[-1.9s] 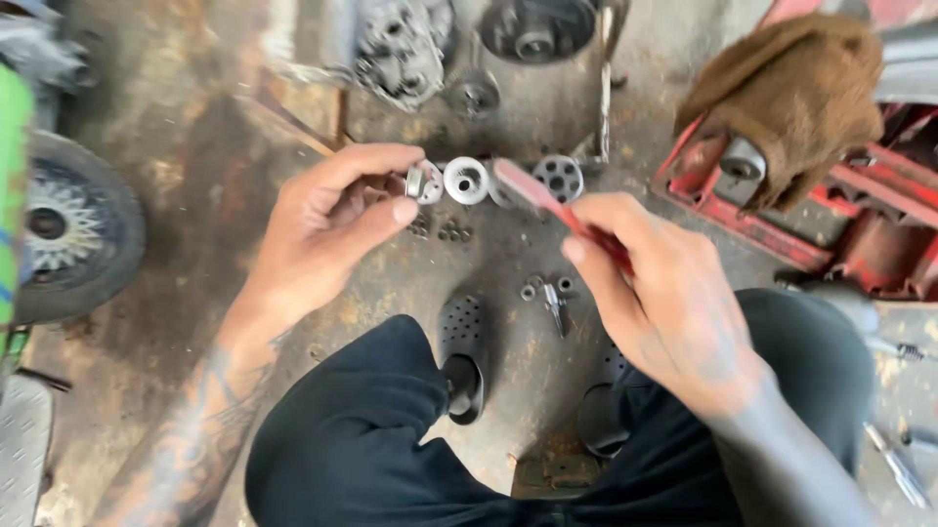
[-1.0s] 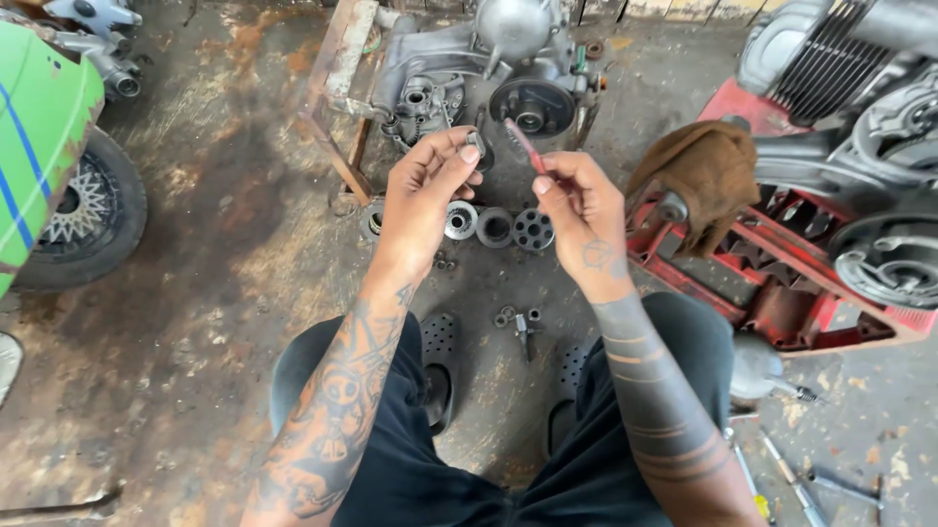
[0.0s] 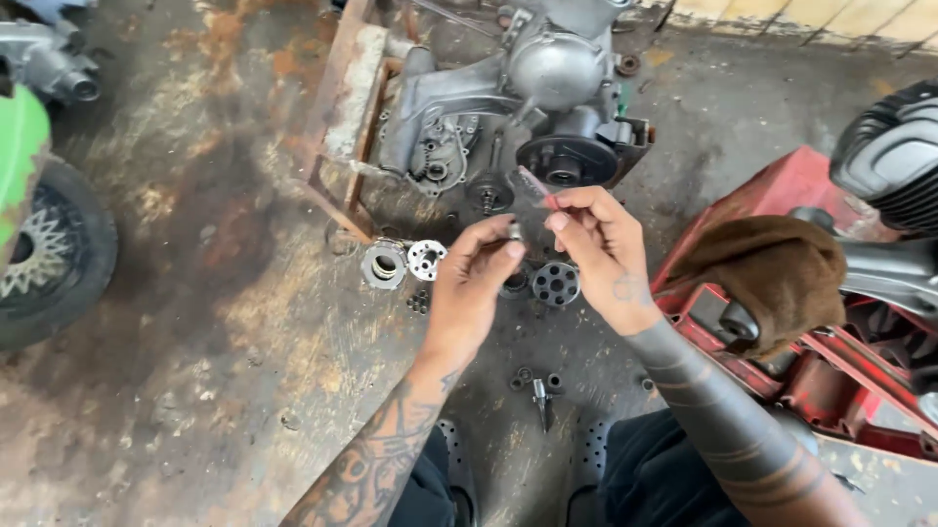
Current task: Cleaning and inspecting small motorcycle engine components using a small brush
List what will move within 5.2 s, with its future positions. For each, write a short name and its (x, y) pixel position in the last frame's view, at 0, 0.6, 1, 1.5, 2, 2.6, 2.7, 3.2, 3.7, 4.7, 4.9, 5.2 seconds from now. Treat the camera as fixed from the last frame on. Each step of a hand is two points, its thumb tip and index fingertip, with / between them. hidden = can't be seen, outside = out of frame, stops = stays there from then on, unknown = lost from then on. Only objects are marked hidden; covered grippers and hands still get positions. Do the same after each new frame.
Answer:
red toothbrush: (554, 203) (604, 279) (602, 308) (647, 335) (657, 309) (660, 332) (675, 323) (651, 336) (673, 343) (661, 371) (666, 361) (656, 360)
small metal cap-shaped engine part: (514, 231) (539, 270) (561, 283) (577, 294) (580, 297) (582, 306) (583, 306) (579, 308) (582, 309) (592, 324) stops
left hand: (519, 249)/(512, 221) (540, 296)/(530, 251) (564, 310)/(558, 272) (576, 318)/(571, 280) (576, 323)/(575, 286) (578, 332)/(578, 294) (577, 332)/(575, 293) (572, 335)/(575, 296) (579, 333)/(577, 294) (591, 347)/(583, 306) (592, 349)/(581, 311) (593, 351)/(578, 318)
right hand: (555, 220)/(554, 207) (594, 291)/(591, 281) (599, 317)/(599, 307) (625, 316)/(623, 310) (639, 310)/(636, 302) (639, 326)/(635, 317) (651, 319)/(650, 312) (638, 331)/(635, 325) (646, 334)/(645, 328) (638, 360)/(639, 356) (644, 351)/(640, 346) (648, 352)/(637, 348)

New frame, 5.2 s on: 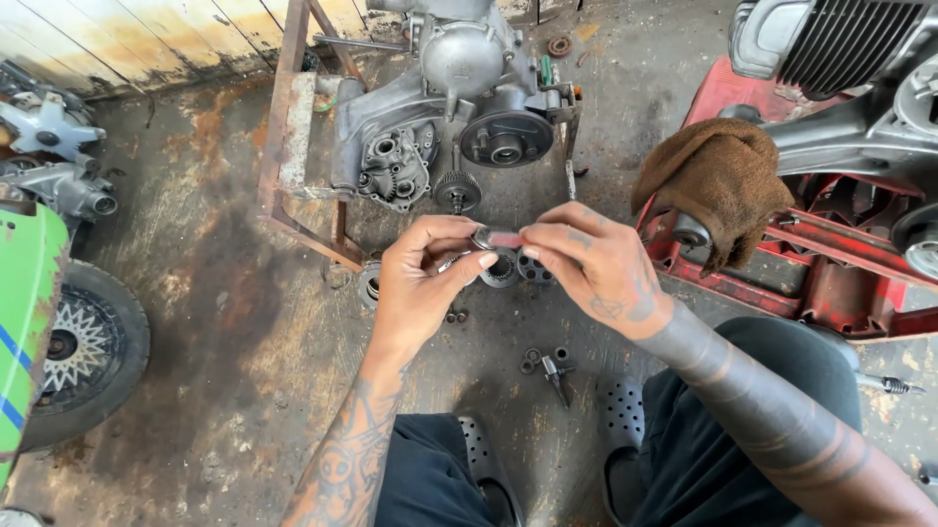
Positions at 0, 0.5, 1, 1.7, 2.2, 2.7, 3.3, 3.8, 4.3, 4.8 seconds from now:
red toothbrush: (542, 243) (548, 240) (541, 243) (545, 242) (549, 245) (553, 247) (557, 242) (566, 238) (566, 243) (575, 233)
small metal cap-shaped engine part: (482, 239) (477, 230) (480, 229) (478, 226) (478, 226) (474, 219) (483, 236) (492, 246) stops
left hand: (493, 258)/(473, 233) (483, 254)/(470, 227) (471, 245)/(479, 215) (471, 244)/(476, 209) (467, 241)/(477, 205) (467, 238)/(471, 202) (481, 245)/(485, 214) (496, 258)/(478, 207) (500, 263)/(480, 208) (502, 264)/(481, 210)
right hand: (533, 239)/(521, 238) (538, 237)/(527, 237) (533, 239)/(520, 238) (538, 239)/(525, 233) (539, 240)/(528, 234) (539, 240)/(526, 235) (543, 237)/(530, 232) (548, 235)/(533, 232) (548, 240)/(528, 236) (553, 233)/(536, 224)

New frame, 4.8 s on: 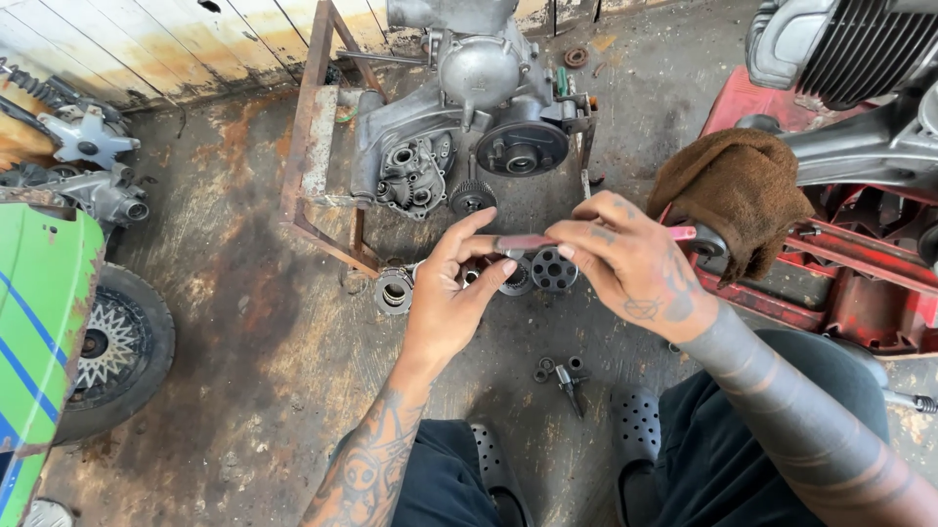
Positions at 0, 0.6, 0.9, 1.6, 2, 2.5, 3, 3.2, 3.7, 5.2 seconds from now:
red toothbrush: (586, 237) (589, 241) (580, 245) (600, 234) (608, 228) (596, 233) (604, 228) (610, 224) (589, 236) (564, 254)
small metal cap-shaped engine part: (509, 253) (509, 252) (508, 243) (501, 238) (504, 242) (502, 240) (496, 239) (495, 239) (513, 256) (538, 261)
left hand: (513, 268)/(492, 215) (514, 268)/(494, 212) (502, 263)/(488, 214) (488, 255)/(487, 224) (487, 253)/(488, 227) (485, 251)/(484, 228) (479, 249)/(482, 227) (479, 248)/(482, 227) (498, 260)/(489, 232) (536, 274)/(540, 240)
right hand: (564, 237)/(547, 228) (566, 242)/(546, 237) (562, 245)/(540, 236) (572, 241)/(549, 231) (579, 236)/(555, 231) (569, 243)/(543, 237) (577, 238)/(552, 231) (579, 233)/(553, 227) (568, 236)/(549, 224) (543, 264)/(550, 271)

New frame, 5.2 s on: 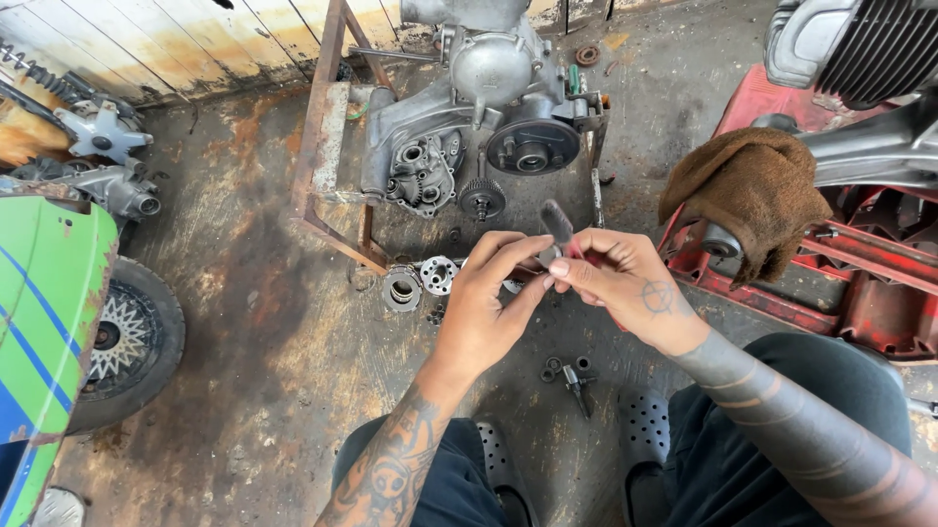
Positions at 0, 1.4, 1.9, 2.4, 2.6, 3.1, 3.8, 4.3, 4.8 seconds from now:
red toothbrush: (575, 252) (628, 247) (619, 283) (608, 278) (611, 288) (617, 280) (617, 287) stops
small metal cap-shaped engine part: (548, 259) (514, 267) (527, 272) (527, 273) (532, 277) (535, 280) stops
left hand: (546, 272)/(550, 238) (510, 275)/(518, 265) (525, 288)/(522, 266) (526, 293)/(525, 269) (529, 294)/(528, 268) (534, 300)/(533, 272) stops
right hand: (553, 263)/(560, 269) (582, 252)/(564, 252) (596, 291)/(591, 278) (589, 278)/(589, 284) (593, 282)/(598, 297) (595, 291)/(596, 288) (588, 293)/(588, 299) (588, 293)/(589, 297) (596, 293)/(595, 304)

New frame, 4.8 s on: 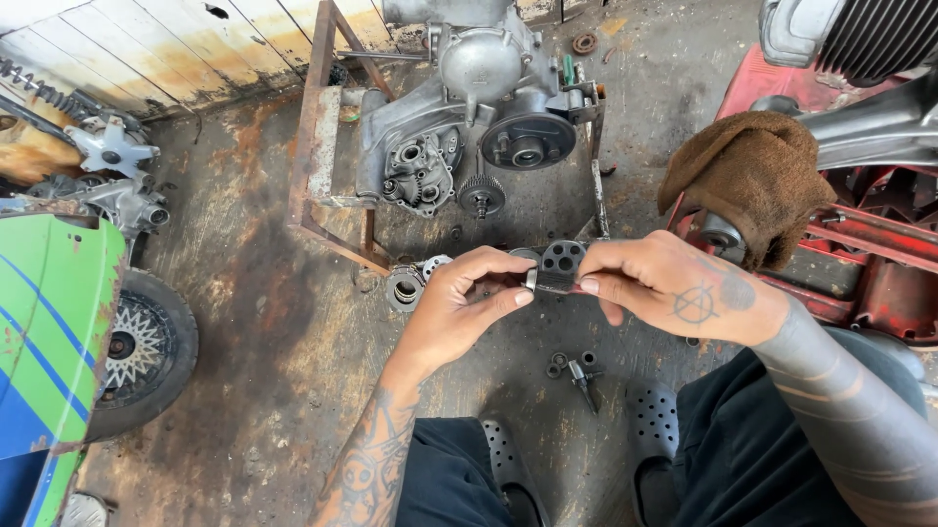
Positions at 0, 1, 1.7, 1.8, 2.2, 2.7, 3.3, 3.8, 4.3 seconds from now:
red toothbrush: (616, 283) (611, 285) (610, 279) (606, 283) (620, 282) (613, 280) (618, 287) (610, 264) (621, 251)
small metal cap-shaped engine part: (532, 278) (530, 279) (532, 281) (531, 279) (532, 280) (532, 281) (532, 282) (513, 271) (510, 273)
left hand: (528, 298)/(531, 268) (524, 301)/(530, 272) (526, 301)/(533, 272) (526, 301)/(533, 273) (527, 300)/(533, 272) (527, 302)/(533, 272) (523, 302)/(530, 273) (498, 279)/(521, 268) (498, 283)/(514, 264)
right hand: (593, 286)/(593, 296) (594, 306)/(599, 294) (591, 291)/(598, 294) (592, 306)/(599, 291) (595, 294)/(597, 293) (598, 302)/(604, 295) (597, 273)/(615, 309) (583, 274)/(584, 263) (591, 260)/(596, 253)

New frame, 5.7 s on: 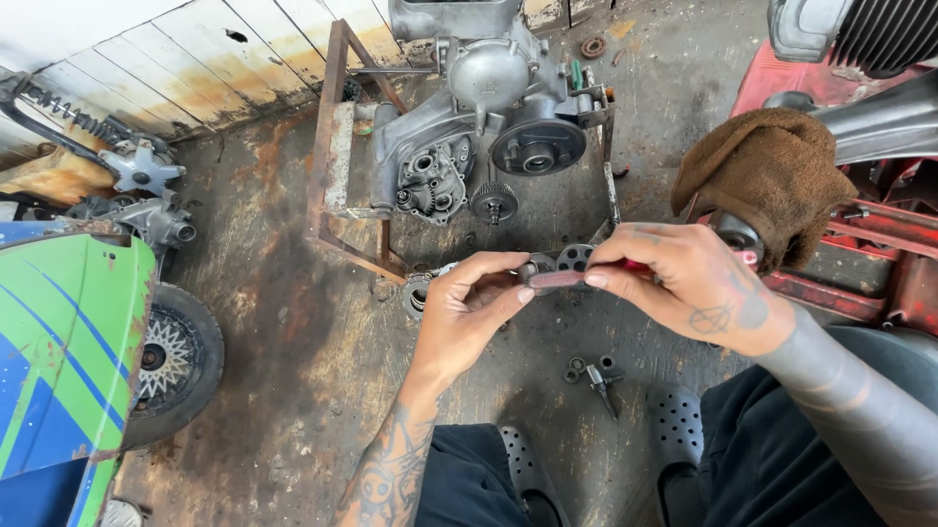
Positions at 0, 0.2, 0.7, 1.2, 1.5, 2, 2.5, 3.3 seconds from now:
small metal cap-shaped engine part: (528, 274) (534, 275) (535, 276) (540, 278) (544, 278) stops
left hand: (529, 297)/(526, 260) (533, 300)/(529, 264) (536, 300)/(530, 254) (539, 298)/(528, 251) (546, 299)/(528, 247) (552, 302)/(529, 245) (563, 326)/(548, 256) (564, 328)/(550, 259)
right hand: (599, 276)/(599, 265) (605, 266)/(607, 257) (603, 275)/(608, 268) (598, 271)/(598, 269) (590, 260)/(592, 281) (608, 264)/(605, 274) (607, 285)/(612, 284) (606, 290)/(608, 287)

